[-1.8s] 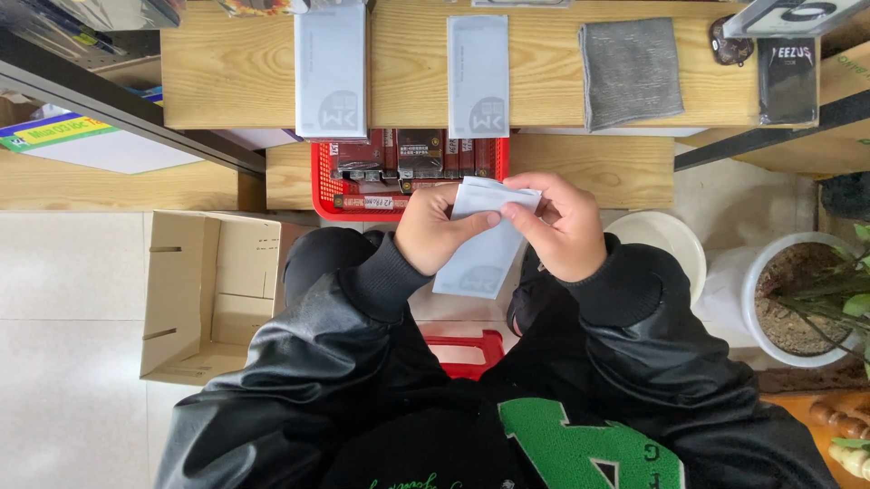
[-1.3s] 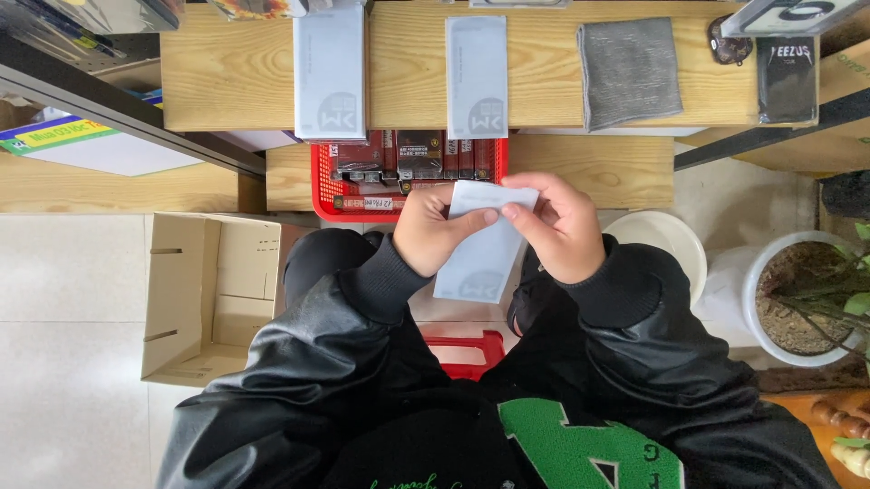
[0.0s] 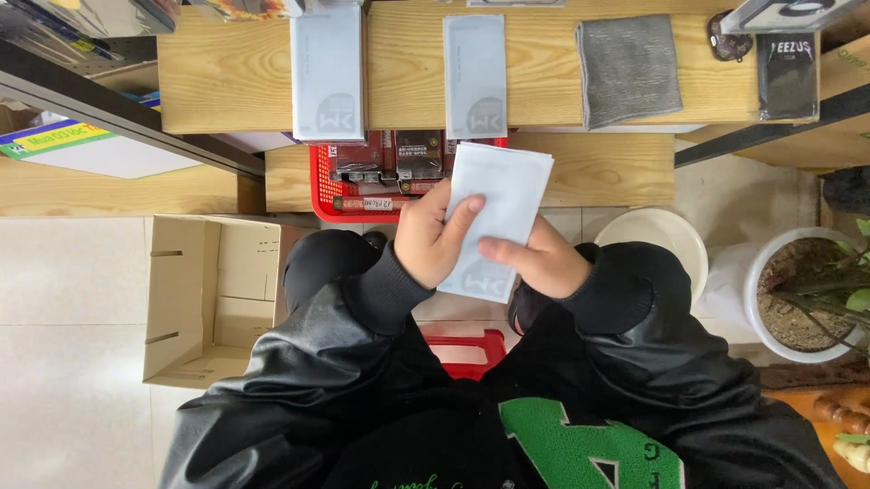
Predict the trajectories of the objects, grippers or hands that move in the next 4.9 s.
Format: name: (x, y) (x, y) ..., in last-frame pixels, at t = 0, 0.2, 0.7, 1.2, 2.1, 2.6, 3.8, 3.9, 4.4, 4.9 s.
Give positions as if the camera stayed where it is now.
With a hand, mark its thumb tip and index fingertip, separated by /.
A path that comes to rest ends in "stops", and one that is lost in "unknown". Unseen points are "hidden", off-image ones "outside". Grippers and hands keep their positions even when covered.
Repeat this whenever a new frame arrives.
white paper sleeve with grey logo: (491, 220) (502, 237) (487, 253) (498, 235) (490, 237) (358, 99) (327, 62) stops
left hand: (482, 189)/(470, 209) (500, 209)/(482, 222) (507, 210)/(490, 222) (506, 226)/(523, 185) (501, 218)/(517, 188) (346, 81)/(337, 61) (368, 73)/(317, 14) (409, 73)/(375, 29) (430, 114)/(434, 98) (424, 80)/(410, 65)
right hand: (477, 237)/(461, 232) (526, 197)/(508, 210) (522, 192)/(526, 221) (543, 175)/(528, 188) (479, 230)/(496, 141) (551, 95)/(541, 77) (537, 99)/(561, 108) (535, 107)/(545, 109) (492, 123)/(503, 144) (496, 121)/(504, 128)

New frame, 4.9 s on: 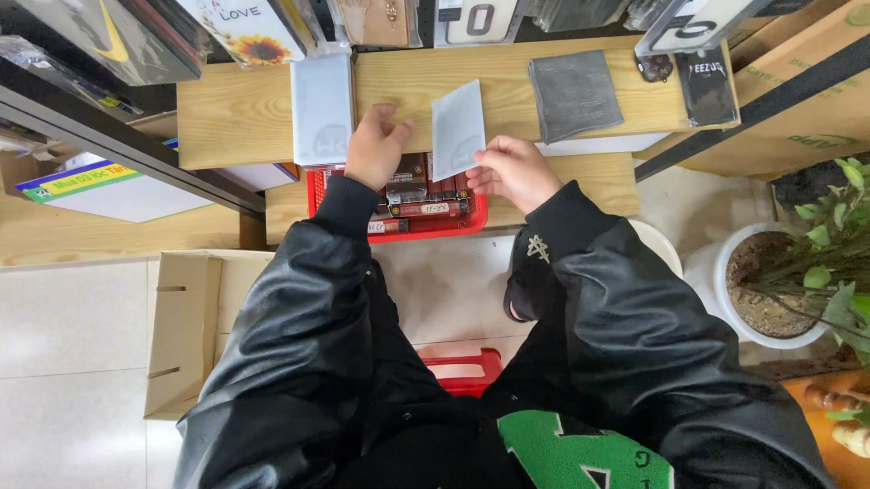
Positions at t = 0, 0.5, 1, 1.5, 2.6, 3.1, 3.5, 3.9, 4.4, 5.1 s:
white paper sleeve with grey logo: (458, 130) (431, 139) (429, 135) (432, 133) (491, 215) (496, 220) (502, 223) (512, 233) (510, 251) (482, 235)
black glass screen protector with wing emblem: hidden hidden hidden (431, 56) (506, 137) (504, 147) (524, 154) (528, 156) (576, 143) (507, 203)
left hand: (408, 124)/(394, 112) (369, 83)/(420, 71) (380, 90)/(466, 92) (379, 88)/(475, 95) (474, 235)/(519, 193) (471, 190)/(545, 195) (488, 216)/(547, 196) (495, 230)/(555, 206) (503, 248)/(560, 230) (476, 180)/(544, 189)
right hand: (473, 155)/(481, 160) (462, 204)/(463, 194) (451, 207)/(447, 209) (434, 198)/(434, 201) (557, 134)/(491, 101) (542, 148)/(504, 143) (547, 139)/(552, 145) (559, 125)/(511, 108) (676, 60)/(604, 65) (572, 101)/(512, 129)

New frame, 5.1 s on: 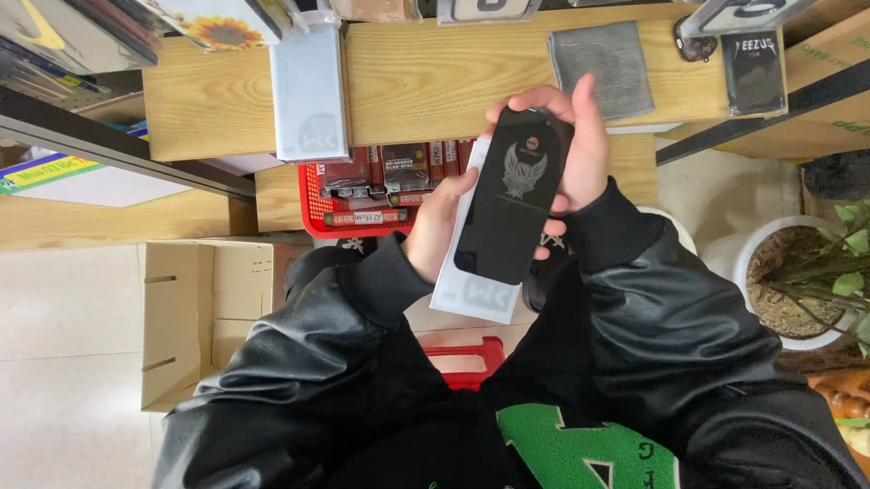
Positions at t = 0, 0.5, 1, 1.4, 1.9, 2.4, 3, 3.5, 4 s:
white paper sleeve with grey logo: (484, 239) (467, 233) (449, 199) (453, 203) (443, 197) (396, 170) (441, 198) (429, 195) (402, 173)
black glass screen protector with wing emblem: (511, 196) (487, 230) (455, 204) (457, 208) (450, 203) (402, 177) (447, 207) (435, 201) (407, 178)
left hand: (477, 170)/(552, 181) (457, 167)/(517, 166) (402, 147)/(488, 139) (406, 145)/(471, 134) (394, 141)/(451, 120) (335, 120)/(432, 122) (398, 146)/(475, 147) (382, 140)/(460, 125) (342, 124)/(438, 128)
right hand: (588, 81)/(518, 112) (569, 116)/(487, 119) (500, 186)/(484, 103) (492, 200)/(465, 122) (481, 231)/(443, 155) (458, 309)/(406, 238) (489, 197)/(472, 105) (454, 276)/(410, 201) (444, 336)/(389, 272)

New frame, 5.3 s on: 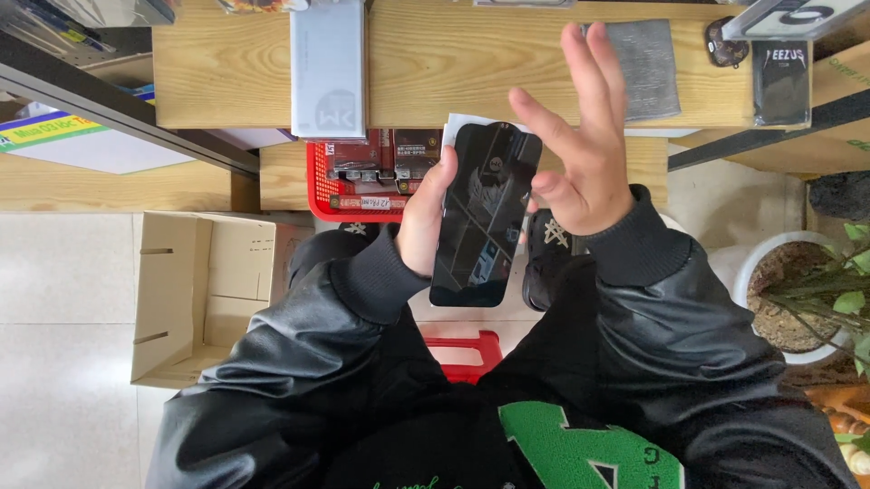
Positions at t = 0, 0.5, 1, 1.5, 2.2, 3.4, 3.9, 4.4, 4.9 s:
white paper sleeve with grey logo: (476, 208) (437, 169) (463, 196) (476, 211) (486, 223) (454, 187) (401, 150) (387, 147) (405, 160)
black glass screen protector with wing emblem: (484, 215) (444, 172) (469, 195) (488, 209) (498, 223) (473, 182) (411, 134) (388, 130) (415, 142)
left hand: (447, 148)/(510, 151) (382, 109)/(478, 123) (410, 130)/(499, 121) (450, 144)/(486, 128) (473, 169)/(514, 151) (427, 125)/(488, 117) (348, 92)/(427, 71) (321, 91)/(390, 48) (341, 99)/(361, 50)
right hand: (547, 183)/(512, 96) (465, 334)/(407, 274) (474, 294)/(421, 230) (500, 259)/(449, 181) (525, 221)/(497, 132) (534, 211)/(523, 96) (507, 258)/(463, 170) (513, 283)/(456, 203) (491, 304)/(440, 234)

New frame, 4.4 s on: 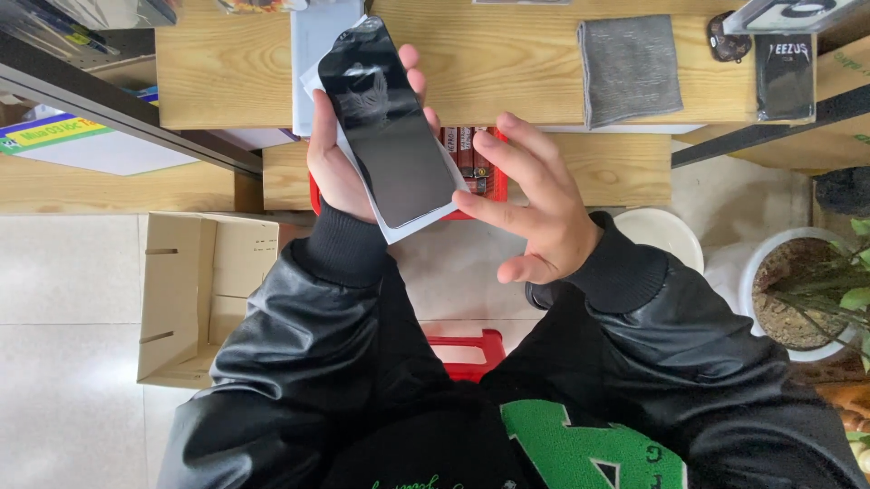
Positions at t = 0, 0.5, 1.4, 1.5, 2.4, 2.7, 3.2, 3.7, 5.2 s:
white paper sleeve with grey logo: (386, 145) (404, 157) (406, 160) (413, 162) (458, 193) (472, 195) (479, 173) (448, 167) (442, 159)
black glass screen protector with wing emblem: (387, 128) (414, 140) (410, 140) (420, 142) (492, 193) (497, 202) (500, 183) (550, 162) (570, 154)
left hand: (320, 90)/(388, 46) (340, 97)/(360, 48) (333, 98)/(371, 60) (343, 97)/(378, 61) (474, 174)/(488, 94) (522, 223)/(512, 114) (528, 207)/(484, 91) (472, 169)/(441, 71) (464, 147)/(447, 74)
right hand: (512, 279)/(455, 200) (491, 300)/(439, 231) (507, 281)/(459, 207) (503, 290)/(455, 215) (536, 250)/(471, 185) (550, 221)/(503, 153) (522, 175)/(512, 90) (622, 118)/(495, 140) (644, 114)/(523, 107)

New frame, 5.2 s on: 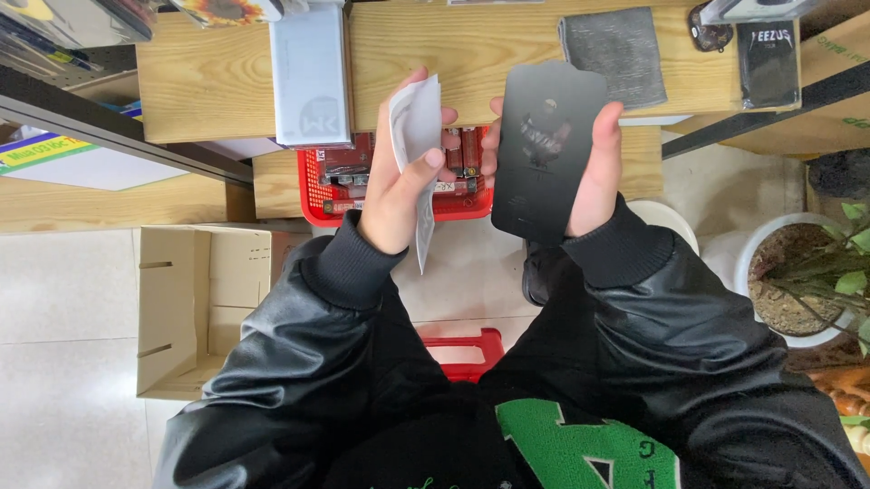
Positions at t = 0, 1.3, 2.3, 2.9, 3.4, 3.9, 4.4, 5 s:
white paper sleeve with grey logo: (419, 163) (413, 158) (449, 174) (448, 177) (459, 172) (457, 188) (449, 189) (449, 164)
black glass screen protector with wing emblem: (545, 152) (545, 153) (557, 147) (556, 146) (532, 158) (525, 160) (532, 136) (569, 117)
left hand: (438, 150)/(420, 77) (427, 126)/(416, 79) (443, 136)/(449, 161) (453, 145)/(450, 146) (465, 163)/(461, 169) (467, 166)/(469, 164) (454, 150)/(459, 150) (448, 151)/(452, 151)
right hand: (615, 109)/(498, 107) (615, 113)/(493, 109) (639, 94)/(504, 98) (610, 151)/(550, 75) (579, 152)/(546, 59) (567, 145)/(543, 60) (498, 188)/(564, 62) (496, 154)/(607, 70)

